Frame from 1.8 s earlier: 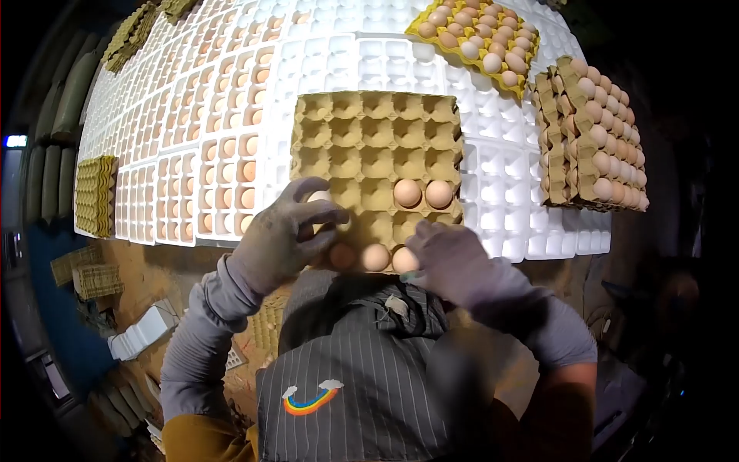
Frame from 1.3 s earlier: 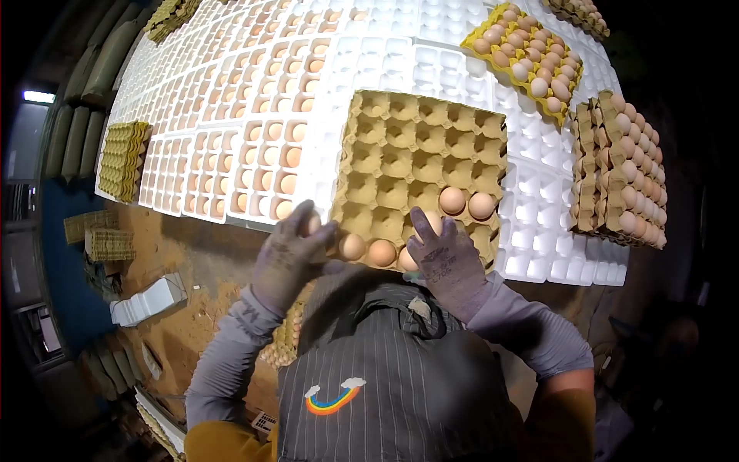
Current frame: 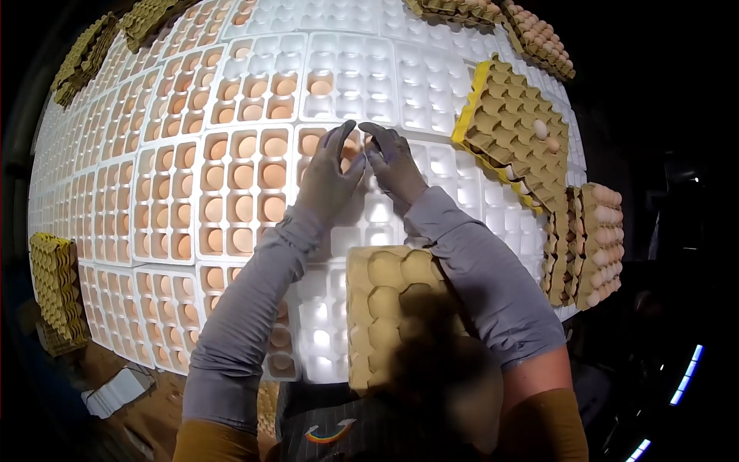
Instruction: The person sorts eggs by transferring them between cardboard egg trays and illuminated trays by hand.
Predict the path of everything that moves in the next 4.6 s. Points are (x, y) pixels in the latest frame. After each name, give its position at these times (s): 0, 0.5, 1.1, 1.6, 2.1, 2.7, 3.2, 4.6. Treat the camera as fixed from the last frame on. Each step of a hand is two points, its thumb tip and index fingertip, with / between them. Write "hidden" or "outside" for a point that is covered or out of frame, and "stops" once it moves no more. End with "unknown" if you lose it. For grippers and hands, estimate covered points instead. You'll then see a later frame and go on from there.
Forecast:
cardboard egg tray: (410, 318) (410, 318) (410, 318) (410, 318) (410, 318) (413, 315) (430, 301) (111, 297)
cardboard egg tray: (597, 245) (597, 245) (597, 245) (597, 245) (597, 245) (597, 245) hidden (420, 314)
handful of eggs: (344, 149) (322, 155) stops
handful of eggs: (369, 148) (369, 168) stops
brown egg: (409, 395) (409, 395) (302, 374) (312, 280) stops
handful of eggs: (469, 335) (469, 335) (469, 335) (469, 335) (508, 328) (542, 143) (546, 163) (546, 163)
brown egg: hidden hidden (479, 385) (526, 367) (537, 355) (544, 155) hidden hidden
left hand: (360, 161)/(350, 126) (381, 390)/(390, 369) (327, 395)/(303, 373) (460, 361)/(468, 341) (507, 354)/(512, 323) (403, 351)/(382, 328) (398, 381)/(354, 352) (366, 370)/(355, 334)
right hand: (367, 155)/(362, 129) (469, 371)/(469, 360) (480, 392)/(480, 383) (508, 371)/(512, 362) (542, 347)/(516, 313) (540, 162)/(551, 140) (497, 340)/(508, 302) (511, 329)/(501, 311)

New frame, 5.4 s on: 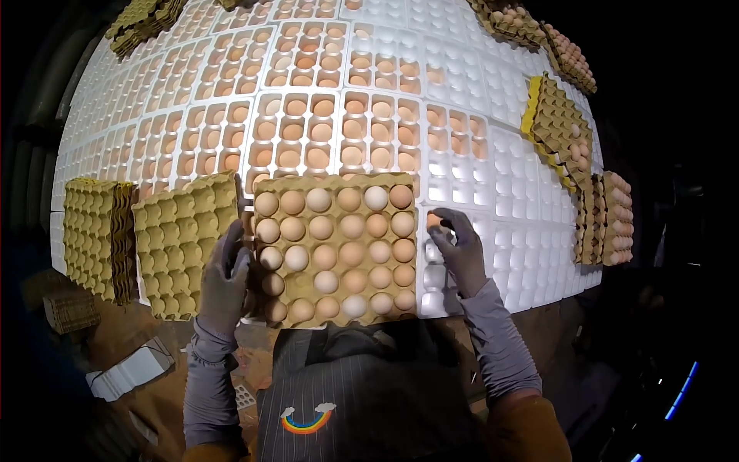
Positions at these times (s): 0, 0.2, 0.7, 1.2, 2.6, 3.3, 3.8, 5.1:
handful of eggs: (278, 207) (268, 204) (266, 204) (290, 200) (434, 158) (441, 182) stops
handful of eggs: (389, 200) (399, 197) (375, 198) (349, 198) (483, 169) (473, 180) stops
pale egg: hidden hidden hidden hidden hidden (281, 230) (281, 230) (237, 228)
handful of eggs: hidden hidden hidden hidden hidden hidden (418, 223) (362, 223)
left hand: (251, 254)/(246, 226) (256, 223)/(259, 197) (259, 215)/(273, 191) (299, 211)/(288, 182) (447, 171)/(448, 155) (468, 198)/(464, 169) (311, 268)/(300, 236) (227, 216)/(246, 204)
right hand: (426, 233)/(429, 216) (406, 207)/(402, 183) (381, 209)/(380, 188) (357, 208)/(352, 183) (487, 178)/(491, 163) (492, 208)/(497, 190) (422, 229)/(418, 205) (361, 229)/(364, 212)

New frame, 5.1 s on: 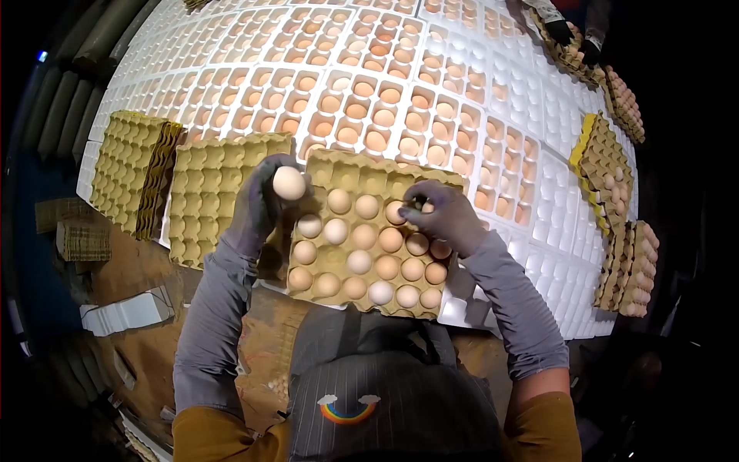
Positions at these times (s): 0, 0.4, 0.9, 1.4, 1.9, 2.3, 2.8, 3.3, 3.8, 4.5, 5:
pale egg: (289, 182) (316, 176) (295, 191) (412, 241) (524, 231) (484, 243) (530, 257) (618, 173) hidden hidden hidden
brown egg: (338, 200) (296, 211) (333, 242) (377, 277) (492, 255) (462, 282) (498, 258) (488, 258) hidden hidden hidden
handful of eggs: (411, 209) (407, 198) (371, 202) (476, 295) (524, 242) (511, 259) (507, 256) stops
handful of eggs: hidden hidden hidden hidden hidden hidden hidden hidden (325, 241) (362, 235) (281, 210)
handful of eggs: hidden hidden hidden hidden hidden hidden hidden hidden (443, 250) (434, 243) (403, 236)
left hand: (282, 168)/(303, 162) (311, 195)/(321, 169) (301, 229)/(303, 216) (404, 230)/(420, 253) (525, 226)/(512, 234) (482, 247)/(478, 254) (514, 264)/(518, 243) (496, 293)/(511, 270) (318, 254)/(330, 229) (369, 244)/(361, 227) (286, 232)/(299, 215)
right hand: (409, 214)/(414, 200) (391, 209)/(382, 187) (372, 219)/(377, 195) (494, 292)/(472, 278) (532, 254)/(541, 238) (512, 276)/(517, 256) (544, 251)/(531, 240) (617, 168)/(622, 159) (445, 260)/(444, 240) (438, 247)/(431, 222) (396, 248)/(404, 229)

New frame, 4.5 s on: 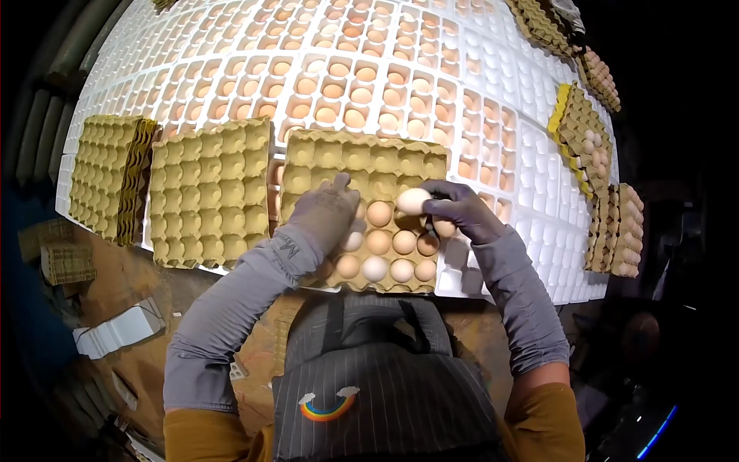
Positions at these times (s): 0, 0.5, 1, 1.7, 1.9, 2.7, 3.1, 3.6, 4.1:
handful of eggs: (350, 211) (266, 190) (319, 237) (470, 243) (466, 261) (481, 260) hidden hidden hidden
handful of eggs: (425, 210) (392, 206) (454, 260) (511, 255) (497, 263) (505, 261) hidden hidden hidden
handful of eggs: hidden hidden hidden hidden hidden hidden (367, 245) (320, 220) (291, 265)
handful of eggs: hidden hidden hidden hidden hidden (429, 251) (429, 251) (433, 241) (406, 243)
left hand: (358, 219)/(348, 203) (273, 212)/(285, 194) (307, 209)/(336, 226) (474, 263)/(478, 246) (468, 284)/(470, 261) (463, 277)/(472, 262) (348, 283)/(339, 263) (308, 222)/(320, 209) (291, 279)/(287, 249)
right hand: (430, 214)/(419, 190) (387, 220)/(392, 200) (458, 252)/(438, 239) (499, 268)/(501, 253) (487, 270)/(486, 252) (504, 292)/(499, 266) (462, 280)/(463, 262) (428, 246)/(427, 226) (409, 258)/(413, 228)

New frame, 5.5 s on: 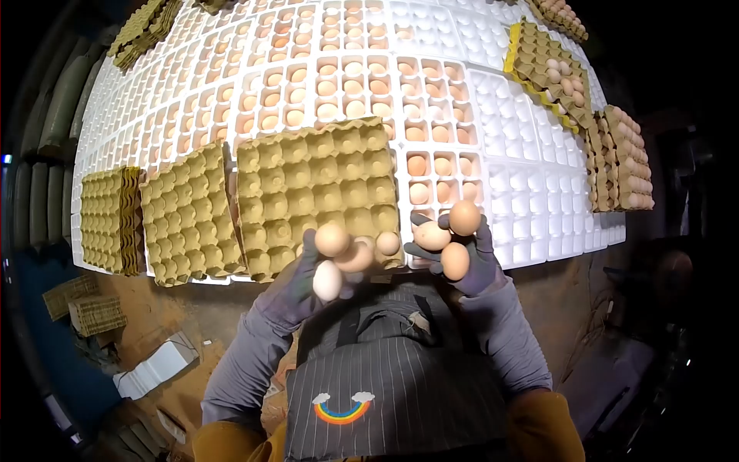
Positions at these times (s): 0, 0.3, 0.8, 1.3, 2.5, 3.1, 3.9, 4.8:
handful of eggs: (337, 255) (455, 253) (517, 232) (532, 226) hidden hidden hidden hidden
handful of eggs: (451, 237) (534, 268) (536, 246) (523, 245) (523, 245) (523, 245) (523, 245) hidden
brown egg: hidden (312, 252) (312, 252) (312, 252) (308, 253) (283, 249) (515, 201) hidden
pair of eggs: hidden (376, 245) (376, 245) (376, 245) (373, 244) (374, 246) (536, 212) hidden
left hand: (325, 252)/(348, 238) (458, 255)/(452, 246) (519, 251)/(523, 234) (540, 217)/(526, 199) (317, 263)/(310, 231) (250, 241)/(282, 233) (519, 209)/(518, 189) (295, 245)/(278, 227)
right hand: (444, 242)/(437, 207) (534, 266)/(528, 248) (538, 259)/(540, 242) (539, 220)/(541, 203) (393, 259)/(379, 237) (365, 241)/(365, 234) (531, 214)/(541, 194) (340, 256)/(328, 235)

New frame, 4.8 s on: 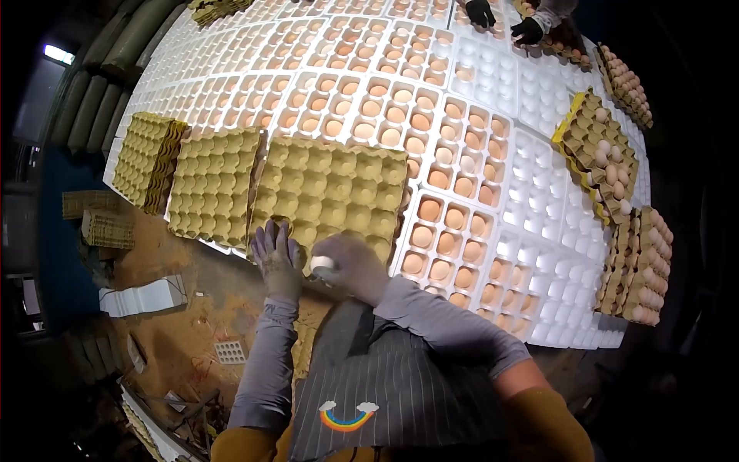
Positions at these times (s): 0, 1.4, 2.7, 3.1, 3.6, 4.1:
cardboard egg tray: (329, 204) (311, 210) (290, 184) stops
white egg: (322, 266) hidden (590, 143) stops
left hand: (293, 244)/(284, 223) (290, 266)/(236, 256) (339, 201)/(323, 170) (567, 127)/(560, 109) (578, 129)/(563, 125) (582, 131)/(569, 127)
right hand: (323, 269)/(319, 247) (359, 267)/(364, 249) (477, 279)/(482, 254) (638, 172)/(641, 173) (633, 164)/(621, 167) (631, 167)/(618, 172)

